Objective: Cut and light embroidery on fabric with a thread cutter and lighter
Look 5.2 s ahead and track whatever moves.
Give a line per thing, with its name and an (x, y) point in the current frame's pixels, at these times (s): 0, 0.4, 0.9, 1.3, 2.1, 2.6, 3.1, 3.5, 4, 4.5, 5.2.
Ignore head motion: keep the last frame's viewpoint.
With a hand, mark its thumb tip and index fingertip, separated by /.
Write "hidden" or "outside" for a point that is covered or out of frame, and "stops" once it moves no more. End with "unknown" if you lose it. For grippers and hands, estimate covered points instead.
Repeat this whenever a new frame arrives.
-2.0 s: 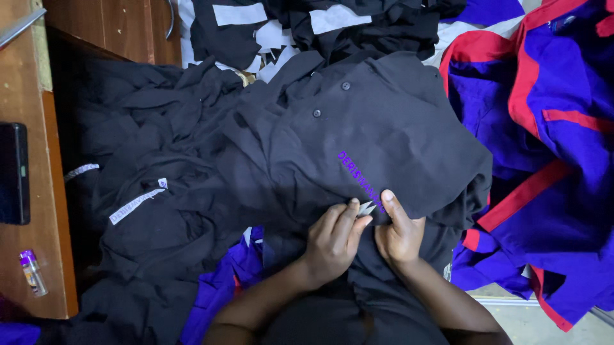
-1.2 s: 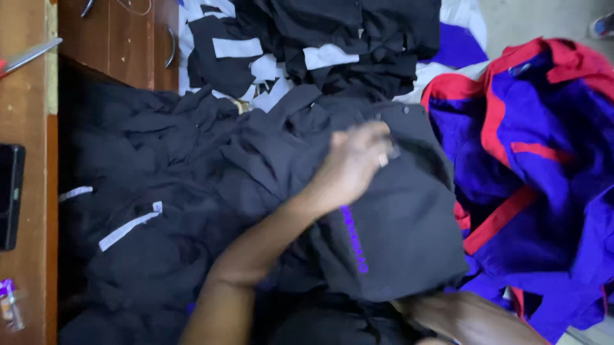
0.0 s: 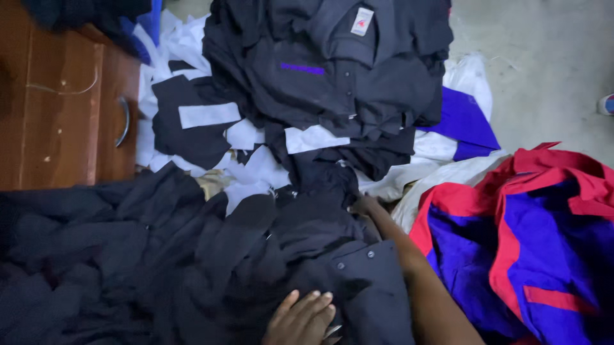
black polo shirt with purple embroidery: (321, 268) (325, 274) (339, 260) (341, 278) (316, 239) (340, 230) (346, 225) (344, 221) (344, 211) (350, 213) (347, 206)
small metal thread cutter: (332, 331) (333, 339) (329, 272) (269, 222) (308, 264) (333, 290) (310, 232) (303, 205) (359, 283) (337, 199) (347, 235)
left hand: (341, 333)/(335, 317) (337, 336)/(336, 320) (323, 292)/(337, 271) (283, 218)/(287, 209) (205, 300)/(211, 294) (352, 294)/(356, 276) (325, 235)/(318, 224) (300, 215)/(301, 206) (364, 282)/(374, 274) (339, 207)/(335, 180) (346, 251)/(347, 226)
right hand: (340, 212)/(352, 195) (341, 191)/(335, 187) (366, 183)/(372, 159) (372, 149)/(372, 144) (438, 254)/(437, 247) (419, 276)/(418, 210) (372, 268)/(381, 253) (377, 229)/(377, 224) (388, 211)/(371, 212) (364, 225)/(371, 201) (371, 212)/(375, 201)

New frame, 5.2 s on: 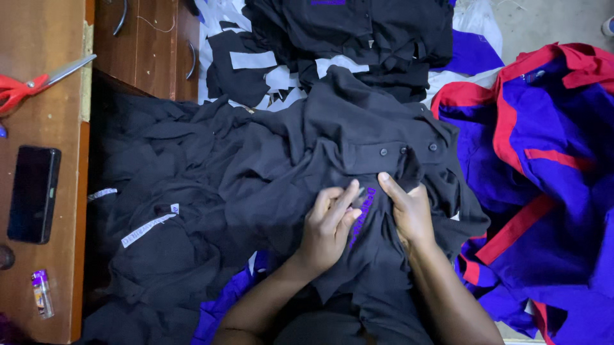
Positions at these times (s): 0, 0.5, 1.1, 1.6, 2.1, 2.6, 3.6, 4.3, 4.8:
right hand: (383, 173)/(388, 162) (387, 174)/(391, 159) (382, 177)/(384, 162) (382, 179)/(386, 161) (383, 180)/(388, 163) (374, 185)/(383, 163) (379, 183)/(385, 162) (375, 190)/(383, 169) (371, 192)/(380, 173)

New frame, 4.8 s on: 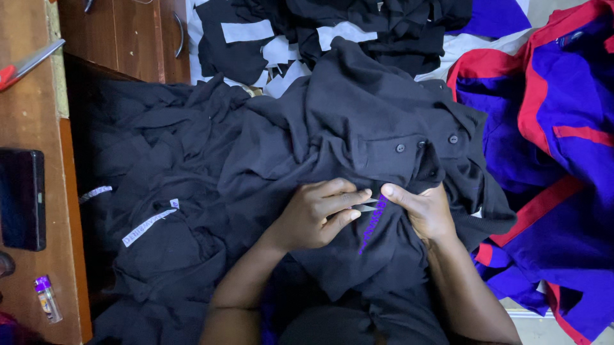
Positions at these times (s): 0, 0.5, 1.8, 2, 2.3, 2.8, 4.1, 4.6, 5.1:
right hand: (384, 190)/(394, 168) (385, 185)/(393, 167) (386, 184)/(393, 168) (386, 187)/(392, 170) (379, 195)/(387, 174) (378, 195)/(387, 177) stops

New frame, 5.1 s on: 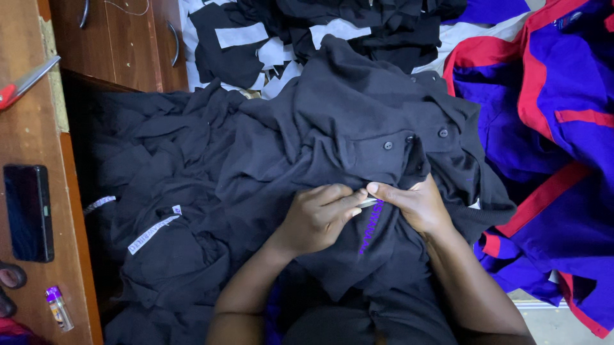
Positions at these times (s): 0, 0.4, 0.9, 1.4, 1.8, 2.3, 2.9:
left hand: (362, 214)/(366, 203) (356, 219)/(364, 201) (341, 196)/(333, 169) (362, 224)/(363, 204) (360, 220)/(366, 204) stops
right hand: (375, 188)/(381, 175) (377, 186)/(383, 171) (379, 181)/(384, 161) stops

